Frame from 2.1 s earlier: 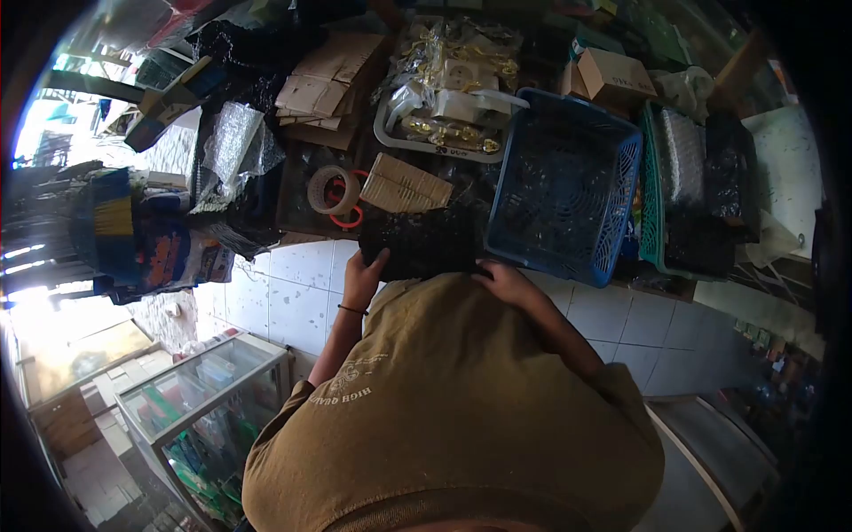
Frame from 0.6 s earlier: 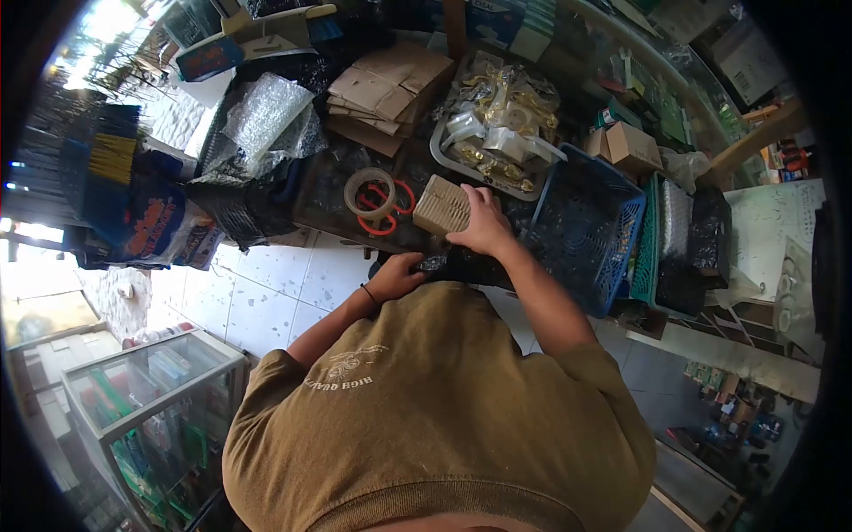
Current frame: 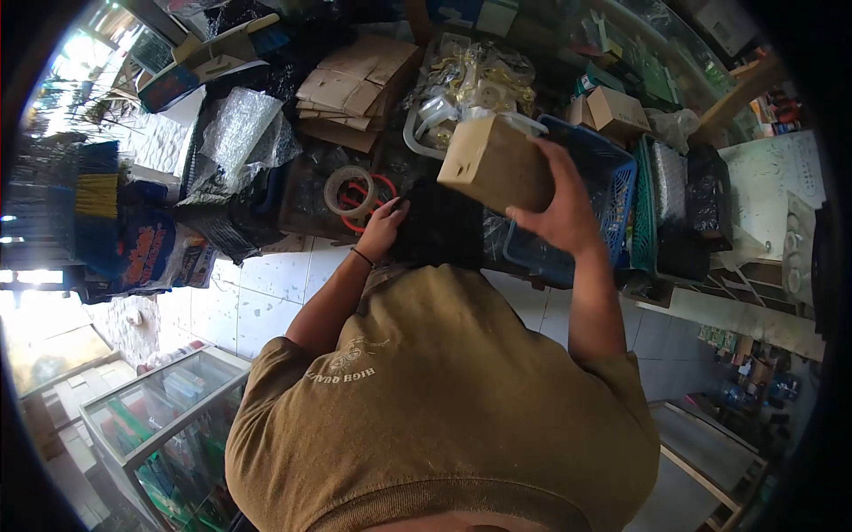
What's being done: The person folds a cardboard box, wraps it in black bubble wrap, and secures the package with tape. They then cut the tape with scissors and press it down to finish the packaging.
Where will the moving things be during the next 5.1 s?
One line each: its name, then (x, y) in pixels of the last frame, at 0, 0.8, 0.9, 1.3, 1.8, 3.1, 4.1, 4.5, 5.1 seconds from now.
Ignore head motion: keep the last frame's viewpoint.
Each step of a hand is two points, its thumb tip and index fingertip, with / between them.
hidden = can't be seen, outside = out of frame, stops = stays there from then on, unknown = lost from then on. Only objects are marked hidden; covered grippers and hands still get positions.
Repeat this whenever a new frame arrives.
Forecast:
small brown cardboard box: (495, 165) (445, 214) (446, 217) (449, 217) hidden (431, 246) (430, 225) (438, 228) (432, 232)
black bubble wrap sheet: (439, 226) (420, 249) (419, 251) (424, 252) (433, 250) (470, 193) hidden hidden (464, 195)
left hand: (409, 208)/(414, 202) (396, 188)/(418, 189) (397, 188)/(417, 189) (395, 186)/(417, 189) (394, 186)/(416, 187) (388, 246)/(414, 202) (392, 219)/(402, 187) (397, 220)/(413, 186) (386, 228)/(409, 185)
right hand: (512, 211)/(528, 141) (465, 244)/(464, 190) (466, 246)/(466, 191) (471, 248)/(473, 189) unknown

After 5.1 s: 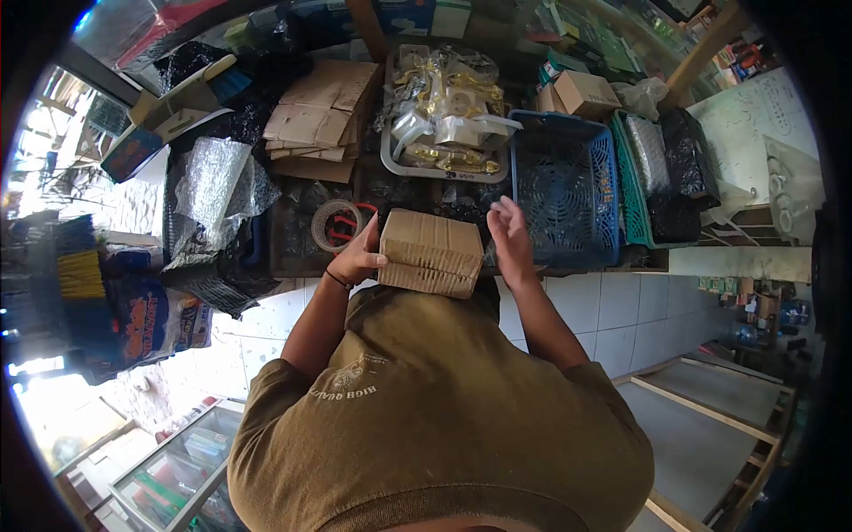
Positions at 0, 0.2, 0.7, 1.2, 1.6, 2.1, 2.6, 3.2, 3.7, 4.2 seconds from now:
small brown cardboard box: (430, 253) (427, 243) (462, 211) (451, 212) (448, 215) (442, 219) (441, 219) (436, 220) (432, 223) (429, 214)
black bubble wrap sheet: (459, 213) (483, 236) (401, 254) stops
roll of clear tape: (338, 226) (338, 226) (337, 224) (329, 229) (329, 231) (329, 233) (329, 245) (310, 242) (308, 224) (315, 222)
red-handled scissors: (349, 226) (349, 226) (349, 226) (349, 226) (349, 226) (349, 226) (344, 248) (335, 239) (330, 234) (343, 238)
left hand: (386, 261)/(397, 210) (385, 255)/(393, 205) (378, 245)/(357, 221) (355, 257)/(342, 226) (349, 260)/(340, 226) (310, 241)/(299, 246) (312, 252)/(320, 254) (293, 239)/(294, 236) (291, 218)/(295, 210) (302, 220)/(283, 204)
right hand: (492, 214)/(501, 198) (500, 211)/(471, 209) (505, 214)/(497, 201) (496, 209)/(486, 201) (490, 211)/(475, 203) (487, 216)/(474, 206) (485, 214)/(471, 209) (482, 213)/(466, 207) (477, 215)/(462, 210) (475, 205)/(459, 202)

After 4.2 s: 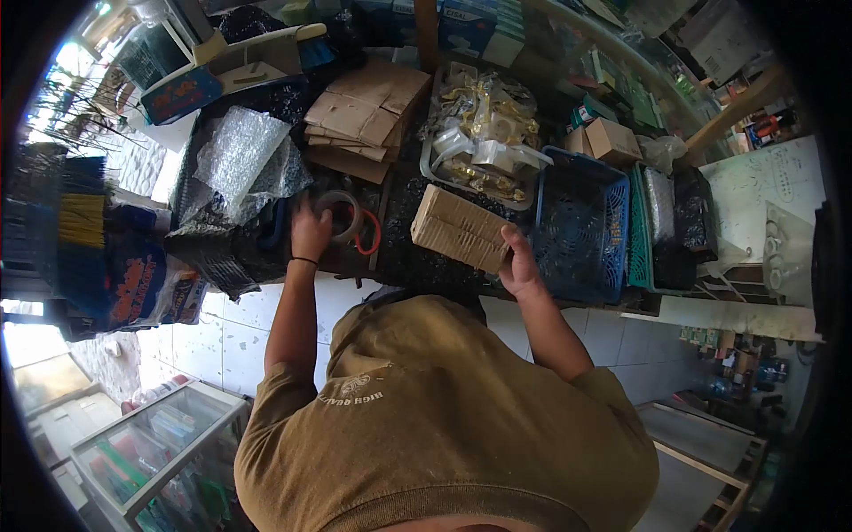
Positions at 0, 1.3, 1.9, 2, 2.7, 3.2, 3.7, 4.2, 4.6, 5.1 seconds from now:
small brown cardboard box: (461, 229) (463, 237) (470, 225) (471, 225) (470, 232) (463, 238) (463, 235) (466, 236) (469, 237) (469, 261)
black bubble wrap sheet: (423, 263) (423, 263) (423, 263) (423, 263) (441, 277) (452, 278) (451, 279) (457, 281) (454, 281) (459, 296)
left hand: (327, 212)/(310, 192) (443, 246)/(456, 195) (455, 244)/(467, 189) (454, 243)/(467, 188) (448, 250)/(468, 201) (437, 253)/(463, 206) (436, 253)/(463, 205) (442, 254)/(466, 205) (444, 255)/(467, 209) (442, 265)/(466, 233)
right hand: (508, 228)/(489, 223) (497, 247)/(494, 204) (485, 264)/(508, 234) (488, 276)/(511, 251) (471, 295)/(463, 294) (496, 247)/(499, 243) (496, 233)/(493, 236) (468, 304)/(481, 301) (471, 300)/(464, 299) (465, 311)/(465, 317)

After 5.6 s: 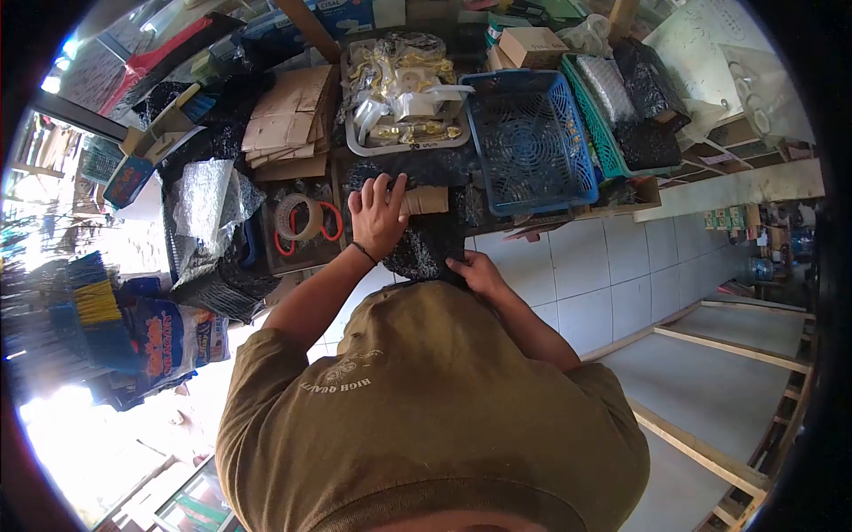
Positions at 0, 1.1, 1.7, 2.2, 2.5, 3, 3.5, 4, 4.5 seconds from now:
black bubble wrap sheet: (429, 245) (424, 225) (395, 213) (405, 213) (410, 215) (413, 214) (417, 210) stops
left hand: (402, 216)/(405, 177) (407, 237)/(413, 207) (384, 243)/(367, 238) (390, 243)/(361, 214) (396, 245)/(368, 199) (393, 253)/(374, 208) (393, 255)/(389, 217) (392, 257)/(387, 220) (396, 250)/(390, 215)
right hand: (447, 260)/(446, 263) (439, 205)/(456, 190) (426, 201)/(448, 175) (429, 217)/(464, 178) (427, 234)/(470, 191) (436, 245)/(467, 189) (442, 241)/(469, 190) (464, 193)/(464, 199) (456, 222)/(472, 206)

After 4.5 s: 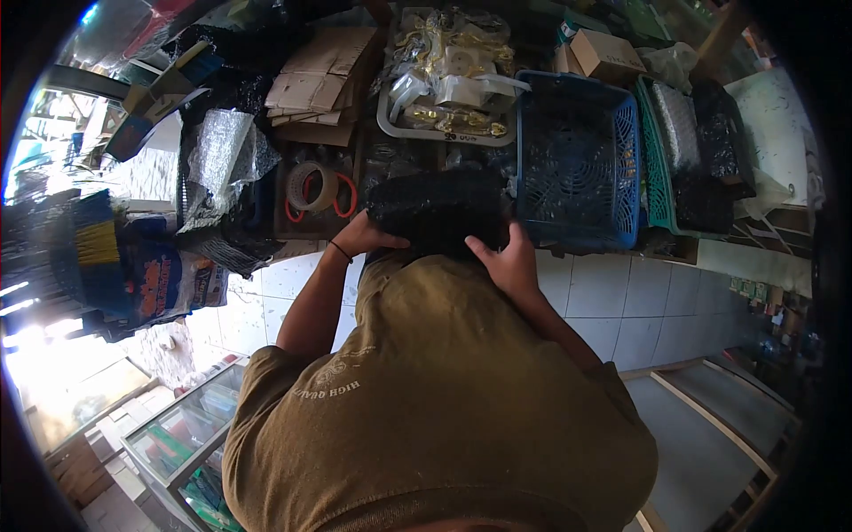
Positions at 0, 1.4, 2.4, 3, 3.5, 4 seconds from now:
black bubble wrap sheet: (435, 213) (429, 211) (434, 197) (435, 198) (434, 206) (432, 194)
left hand: (405, 246)/(408, 206) (393, 225)/(375, 196) (399, 209)/(388, 202) (402, 207)/(392, 214) (396, 204)/(406, 212) (368, 156)/(394, 173)
right hand: (475, 234)/(498, 219) (455, 232)/(486, 212) (461, 218)/(489, 206) (467, 212)/(482, 211) (486, 199)/(478, 207) (501, 181)/(474, 204)

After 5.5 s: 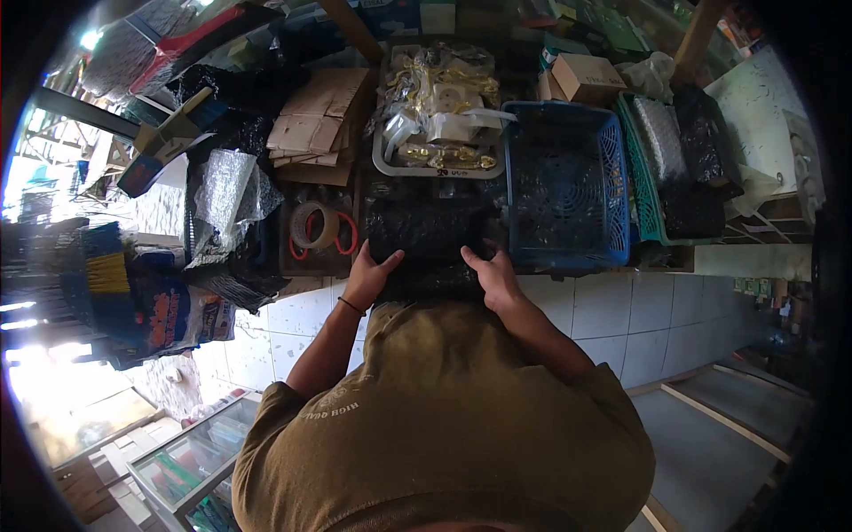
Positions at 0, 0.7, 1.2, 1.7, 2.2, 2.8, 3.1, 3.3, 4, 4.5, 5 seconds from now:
black bubble wrap sheet: (429, 243) (428, 237) (427, 232) (429, 233) (431, 232) (427, 225) (426, 228) (426, 234) (428, 245) stops
left hand: (400, 251)/(388, 237) (393, 248)/(374, 231) (390, 232)/(372, 224) (393, 230)/(379, 228) (395, 229)/(378, 220) (396, 225)/(400, 226) (397, 239)/(400, 234) (397, 244)/(397, 232) (396, 257)/(404, 272) (384, 272)/(364, 259) (406, 239)/(416, 179)
right hand: (463, 245)/(474, 241) (477, 229)/(476, 228) (471, 222)/(467, 219) (482, 234)/(484, 234) (467, 221)/(491, 220) (463, 218)/(467, 219) (464, 233)/(468, 232) (465, 241)/(472, 238) (470, 244)/(471, 253) (471, 252)/(471, 258) (458, 263)/(465, 261)

